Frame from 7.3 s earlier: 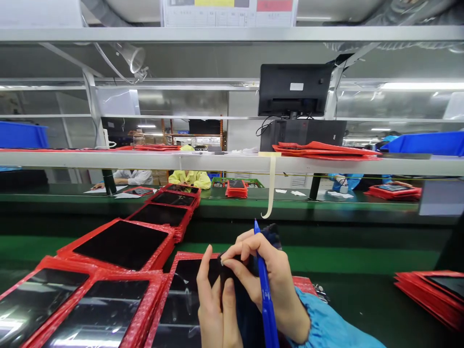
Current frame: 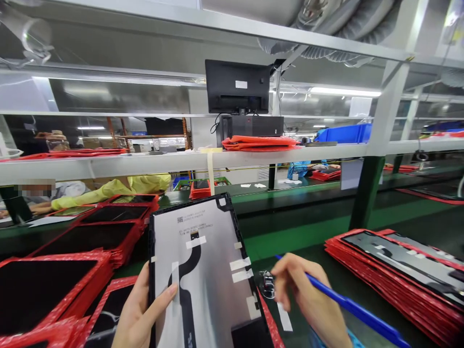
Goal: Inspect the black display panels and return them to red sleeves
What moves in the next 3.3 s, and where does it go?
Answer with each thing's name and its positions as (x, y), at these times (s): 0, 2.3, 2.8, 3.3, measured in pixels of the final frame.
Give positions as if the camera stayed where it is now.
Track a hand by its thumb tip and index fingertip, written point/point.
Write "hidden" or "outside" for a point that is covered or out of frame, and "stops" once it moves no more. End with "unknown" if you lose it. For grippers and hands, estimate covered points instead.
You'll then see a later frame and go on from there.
blue pen: (344, 303) (304, 297) (298, 298) (284, 341)
black display panel: (203, 280) (221, 263) (192, 261) (185, 265)
right hand: (287, 260)/(275, 282) (276, 292)/(254, 252) (265, 273)/(246, 253) outside/(230, 266)

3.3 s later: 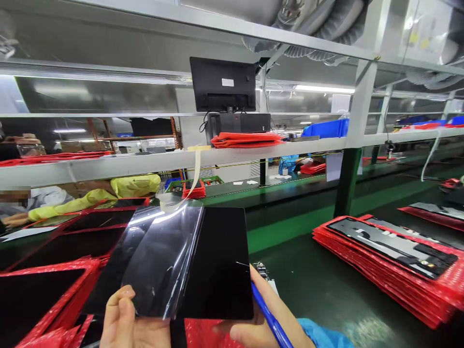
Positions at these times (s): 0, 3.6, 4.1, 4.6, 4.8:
blue pen: (270, 317) (345, 327) (295, 282) (286, 274) (282, 261)
black display panel: (178, 263) (229, 318) (239, 303) (232, 308) (230, 311)
right hand: (231, 345)/(220, 256) (281, 311)/(293, 340) (268, 254)/(275, 246) (254, 249)/(260, 241) (254, 243)/(259, 236)

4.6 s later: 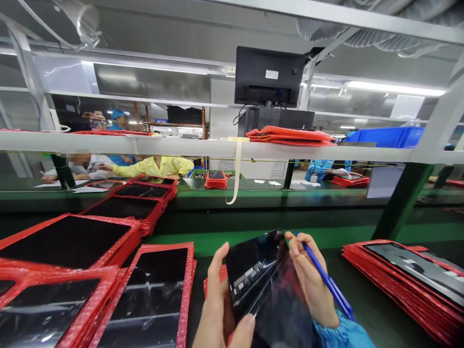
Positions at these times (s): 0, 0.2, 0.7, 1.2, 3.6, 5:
blue pen: (327, 280) (320, 267) (322, 265) (299, 255) outside outside
black display panel: hidden (263, 288) (265, 289) (258, 295) (279, 345) (150, 307)
red bubble-wrap sleeve: (216, 288) (216, 288) (216, 288) (216, 288) (254, 330) (149, 313)
left hand: (250, 299)/(217, 245) (235, 279)/(217, 236) (227, 257)/(215, 237) (231, 260)/(217, 233) (221, 346)/(214, 337) (138, 287)/(136, 273)
right hand: (292, 247)/(297, 242) (290, 242)/(294, 237) (289, 240)/(295, 237) (276, 236)/(271, 234) (279, 313)/(271, 317) (316, 317)/(285, 308)

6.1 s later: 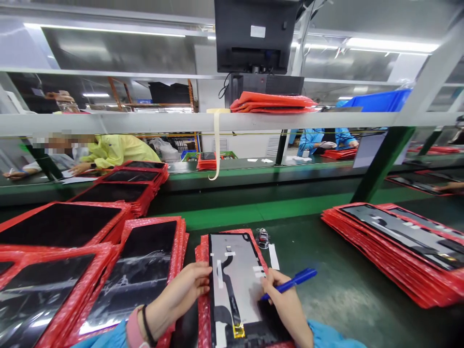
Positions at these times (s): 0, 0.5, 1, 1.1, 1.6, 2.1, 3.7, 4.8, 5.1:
blue pen: (290, 284) (316, 288) (308, 254) (306, 251) (288, 249) (282, 252) (290, 249) (287, 229) (282, 243)
black display panel: (239, 288) (237, 279) (227, 250) (222, 242) (212, 227) (209, 230) (222, 235) (235, 229) (229, 227)
left hand: (217, 268)/(212, 268) (222, 258)/(222, 240) (200, 226)/(193, 207) (194, 221)/(185, 204) (185, 214)/(172, 202) (184, 220)/(171, 208) (204, 218)/(200, 208) (236, 273)/(242, 245) (243, 285)/(258, 275)
right hand: (259, 276)/(272, 295) (277, 260)/(273, 264) (274, 229)/(260, 228) (271, 232)/(257, 228) (250, 248)/(241, 224) (237, 259)/(239, 239) (247, 225)/(261, 238) (265, 226)/(261, 217) (260, 238)/(259, 219)

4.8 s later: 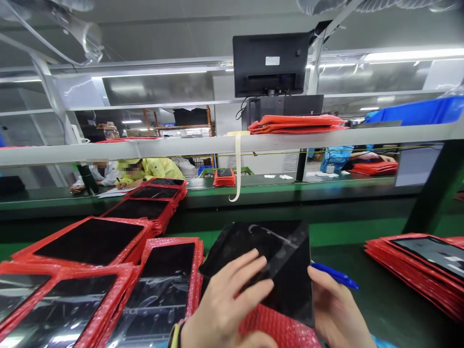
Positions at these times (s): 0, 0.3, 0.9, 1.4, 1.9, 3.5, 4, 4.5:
blue pen: (334, 275) (327, 292) (365, 318) (331, 308) (310, 323) outside (339, 340) (329, 346)
black display panel: (265, 266) (258, 263) (274, 261) (226, 243) (214, 236) (219, 282) (229, 283) (239, 285)
left hand: (270, 329)/(274, 288) outside/(303, 340) (222, 253)/(221, 267) (174, 250)/(180, 250) (159, 260)/(166, 262) (173, 243)/(168, 251) unknown
right hand: (303, 267)/(295, 252) (296, 281)/(292, 254) (330, 305)/(307, 261) (294, 279)/(286, 240) (277, 304)/(279, 246) (284, 317)/(297, 343) (284, 323)/outside (271, 312)/(263, 274)

